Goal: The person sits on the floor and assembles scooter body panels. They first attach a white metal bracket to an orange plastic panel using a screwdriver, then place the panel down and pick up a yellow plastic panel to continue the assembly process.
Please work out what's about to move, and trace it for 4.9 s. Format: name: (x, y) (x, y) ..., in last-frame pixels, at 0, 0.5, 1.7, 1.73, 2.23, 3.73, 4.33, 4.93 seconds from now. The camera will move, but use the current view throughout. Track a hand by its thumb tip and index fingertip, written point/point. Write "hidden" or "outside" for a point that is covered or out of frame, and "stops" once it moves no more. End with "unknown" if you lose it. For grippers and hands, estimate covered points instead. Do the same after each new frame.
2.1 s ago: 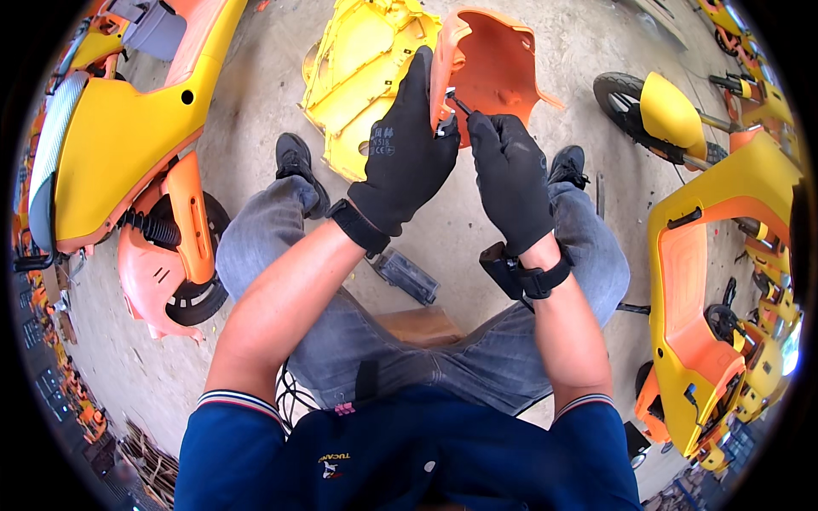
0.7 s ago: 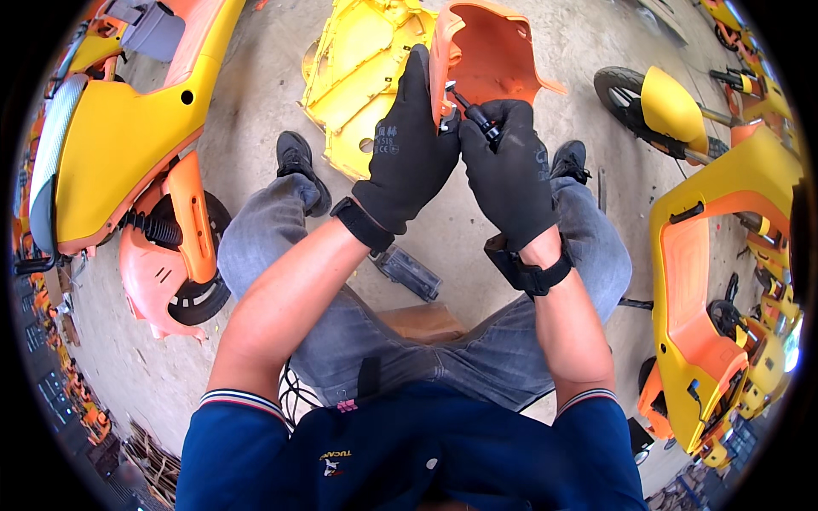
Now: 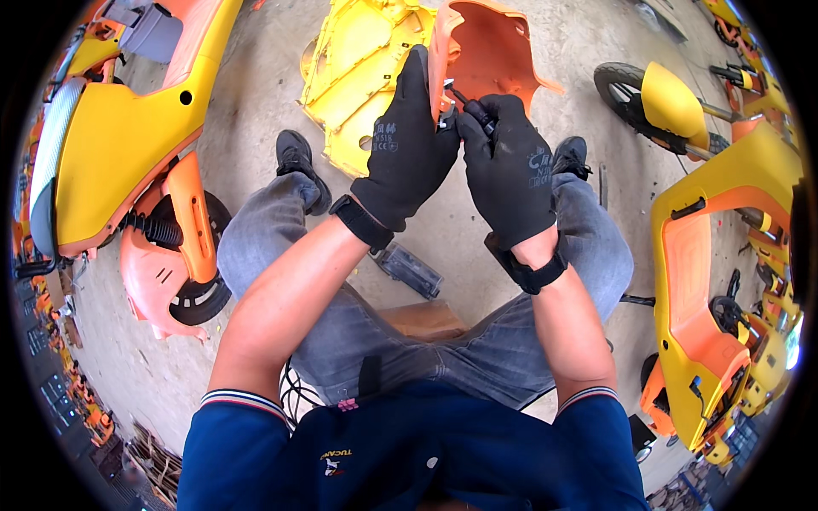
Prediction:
orange plastic scooter panel: (486, 54) (484, 54) (494, 63) (494, 62) (490, 60) (450, 70) (462, 91) (493, 79)
white metal bracket: (447, 98) (446, 98) (452, 109) (452, 109) (449, 109) (411, 89) (401, 105) (445, 48)
black screwdriver: (477, 112) (476, 116) (469, 110) (469, 110) (466, 106) (490, 109) (534, 165) hidden
left hand: (453, 115)/(423, 58) (451, 113)/(423, 59) (455, 125)/(434, 60) (454, 124)/(433, 59) (452, 126)/(430, 63) (425, 94)/(413, 76) (411, 75)/(410, 72) (460, 114)/(458, 94)
right hand: (468, 116)/(483, 114) (464, 118)/(478, 121) (482, 113)/(467, 127) (479, 113)/(468, 125) (465, 118)/(472, 118) (497, 111)/(481, 95) (523, 108)/(513, 119) (560, 102)/(537, 107)

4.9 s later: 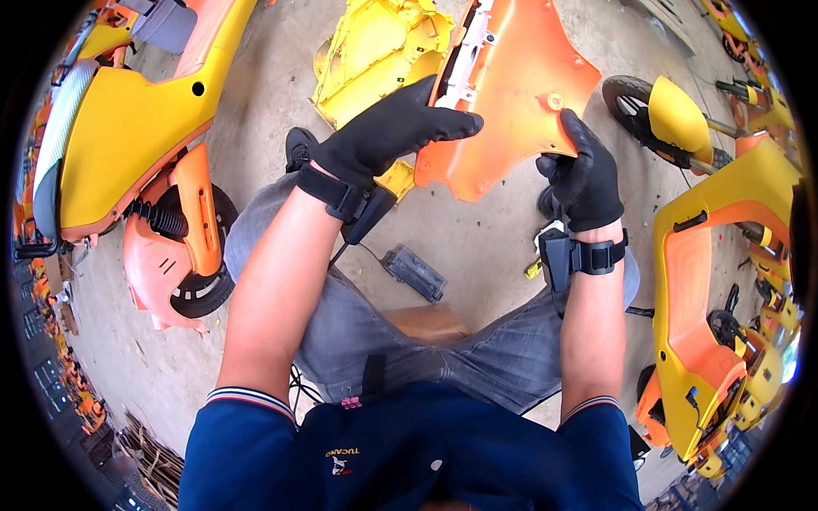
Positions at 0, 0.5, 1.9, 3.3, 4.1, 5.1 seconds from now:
orange plastic scooter panel: (511, 87) (515, 91) (468, 65) (493, 104) (538, 78) (555, 71)
white metal bracket: (468, 54) (460, 57) (410, 41) hidden (487, 81) (512, 76)
black screwdriver: hidden hidden hidden hidden (548, 122) (531, 123)
left hand: (481, 119)/(478, 100) (456, 139)/(478, 114) (439, 105)/(447, 77) (457, 103)/(454, 77) (481, 146)/(481, 90) (484, 159)/(477, 78)
right hand: (574, 112)/(551, 117) (582, 109)/(556, 115) (520, 172)/(518, 177) (634, 85)/(630, 64) (517, 120)/(511, 120) (501, 120)/(510, 111)

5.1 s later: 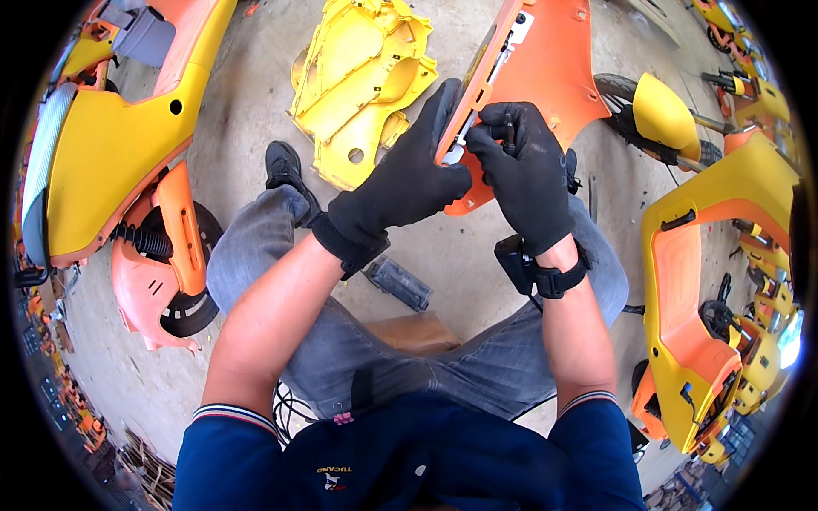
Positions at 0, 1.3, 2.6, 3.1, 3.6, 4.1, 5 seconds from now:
orange plastic scooter panel: (534, 79) (540, 77) (530, 97) (523, 94) (526, 91) (524, 92) (510, 93)
white metal bracket: (488, 87) (519, 91) (500, 99) (475, 102) (494, 98) (498, 96) (462, 96)
left hand: (461, 175)/(453, 90) (487, 183)/(455, 101) (470, 184)/(448, 103) (468, 185)/(459, 108) (473, 184)/(448, 107) (471, 180)/(451, 103) (458, 166)/(456, 106)
right hand: (478, 135)/(487, 123) (487, 149)/(489, 150) (474, 155)/(475, 147) (467, 154)/(466, 149) (473, 151)/(477, 144) (472, 152)/(477, 141) (498, 165)/(499, 138)

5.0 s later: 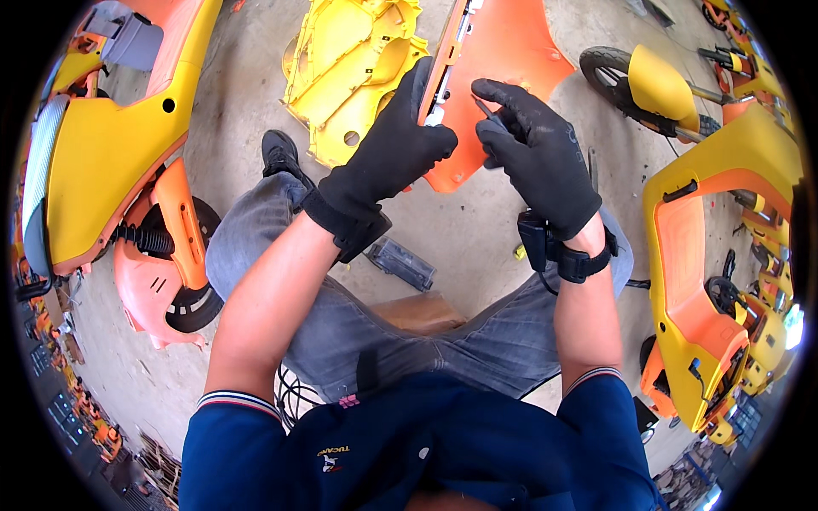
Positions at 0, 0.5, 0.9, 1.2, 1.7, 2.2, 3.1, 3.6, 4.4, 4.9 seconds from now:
orange plastic scooter panel: (498, 61) (497, 58) (495, 61) (494, 61) (495, 62) (495, 64) (489, 69) stops
black screwdriver: (491, 116) (494, 105) (484, 104) (483, 106) (484, 107) (491, 114) (476, 110) stops
right hand: (491, 133)/(491, 107) (489, 117)/(492, 89) (483, 120)/(482, 96) (486, 120)/(483, 98) (481, 120)/(480, 99) (471, 123)/(484, 101) (478, 126)/(484, 99) stops

